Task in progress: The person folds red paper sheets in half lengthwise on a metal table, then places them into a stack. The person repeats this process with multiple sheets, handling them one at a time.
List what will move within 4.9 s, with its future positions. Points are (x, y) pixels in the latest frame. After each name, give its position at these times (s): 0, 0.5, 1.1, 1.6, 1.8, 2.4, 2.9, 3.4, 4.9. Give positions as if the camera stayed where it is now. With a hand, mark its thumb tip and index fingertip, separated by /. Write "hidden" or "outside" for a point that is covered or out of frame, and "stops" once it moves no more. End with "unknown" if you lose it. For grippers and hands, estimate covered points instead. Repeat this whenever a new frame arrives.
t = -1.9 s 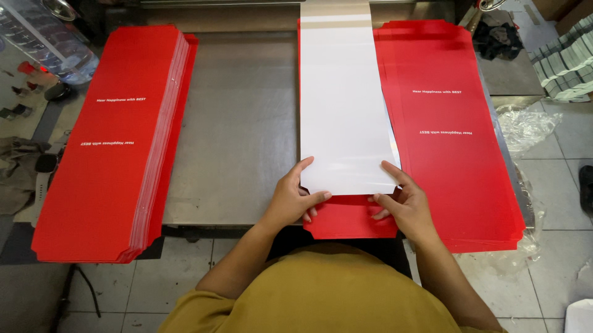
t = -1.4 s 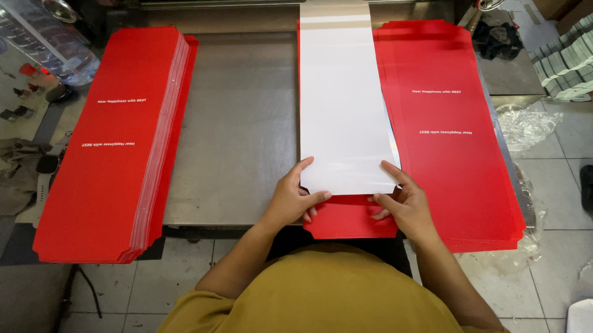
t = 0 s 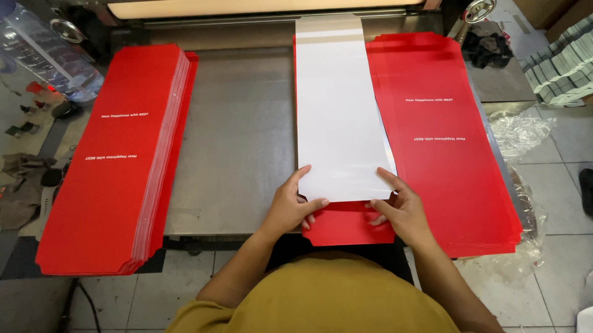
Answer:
left hand: (326, 204)/(308, 170) (326, 204)/(308, 170) (325, 205)/(308, 169) (325, 204)/(308, 169) (325, 204)/(308, 170) (325, 203)/(308, 169) (326, 204)/(308, 169) (325, 201)/(308, 166) (317, 191)/(317, 170)
right hand: (374, 204)/(380, 170) (375, 205)/(381, 171) (375, 205)/(381, 169) (375, 204)/(381, 171) (375, 205)/(380, 171) (376, 205)/(381, 171) (375, 205)/(381, 170) (375, 201)/(381, 172) (384, 190)/(387, 165)

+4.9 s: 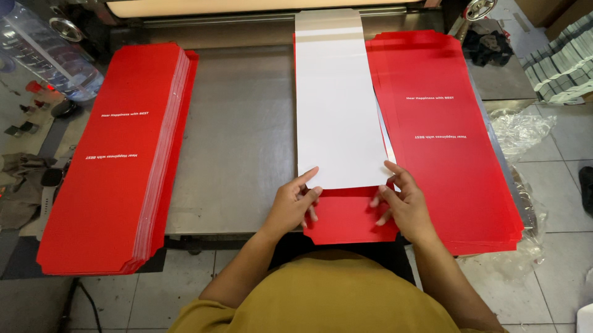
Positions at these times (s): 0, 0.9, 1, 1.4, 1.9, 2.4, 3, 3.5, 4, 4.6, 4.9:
red and white paper sheet: (337, 96) (333, 72) (333, 72) (333, 72) (333, 72) (333, 72) (333, 72) (333, 72) hidden hidden hidden
red and white paper sheet: (349, 216) (349, 216) (349, 216) (349, 216) (349, 216) (349, 216) (349, 216) (336, 128) (337, 130) (337, 148) (335, 149)
left hand: (318, 190)/(317, 168) (320, 190)/(315, 164) (320, 190)/(315, 164) (320, 190)/(315, 166) (316, 188)/(314, 176) (307, 182)/(304, 178) (300, 177)/(301, 180) (298, 177)/(300, 179) (299, 177)/(299, 178) (306, 183)/(295, 167) (308, 184)/(299, 169)
right hand: (385, 188)/(388, 163) (377, 193)/(377, 170) (376, 194)/(376, 171) (353, 217)/(350, 199) (339, 245)/(339, 213) (339, 248)/(340, 215) (343, 238)/(340, 226) (340, 237)/(339, 225) (341, 236)/(347, 217) (340, 268)/(348, 266) (341, 271)/(348, 268)

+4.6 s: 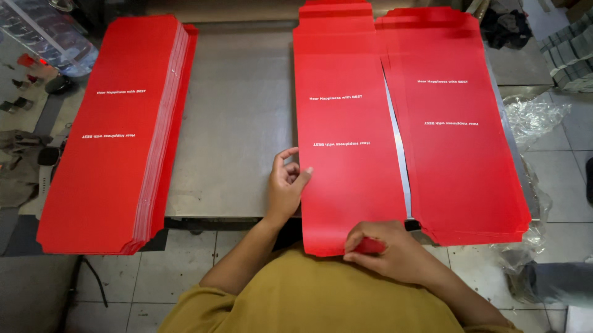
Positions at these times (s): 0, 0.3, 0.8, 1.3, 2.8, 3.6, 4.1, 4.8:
red and white paper sheet: (345, 133) (341, 134) (340, 134) (338, 132) (350, 130) (349, 104) (346, 100) (346, 92)
left hand: (310, 169)/(299, 152) (312, 170)/(303, 154) (314, 169)/(305, 155) (314, 168)/(306, 156) (318, 169)/(304, 140) (316, 177)/(308, 154) (323, 178)/(312, 157) (333, 190)/(318, 169)
right hand: (343, 257)/(351, 255) (344, 260)/(351, 257) (347, 260)/(348, 251) (353, 254)/(344, 243) (394, 230)/(435, 185) (382, 197)/(396, 159) (382, 192)/(392, 161) (384, 192)/(391, 160)

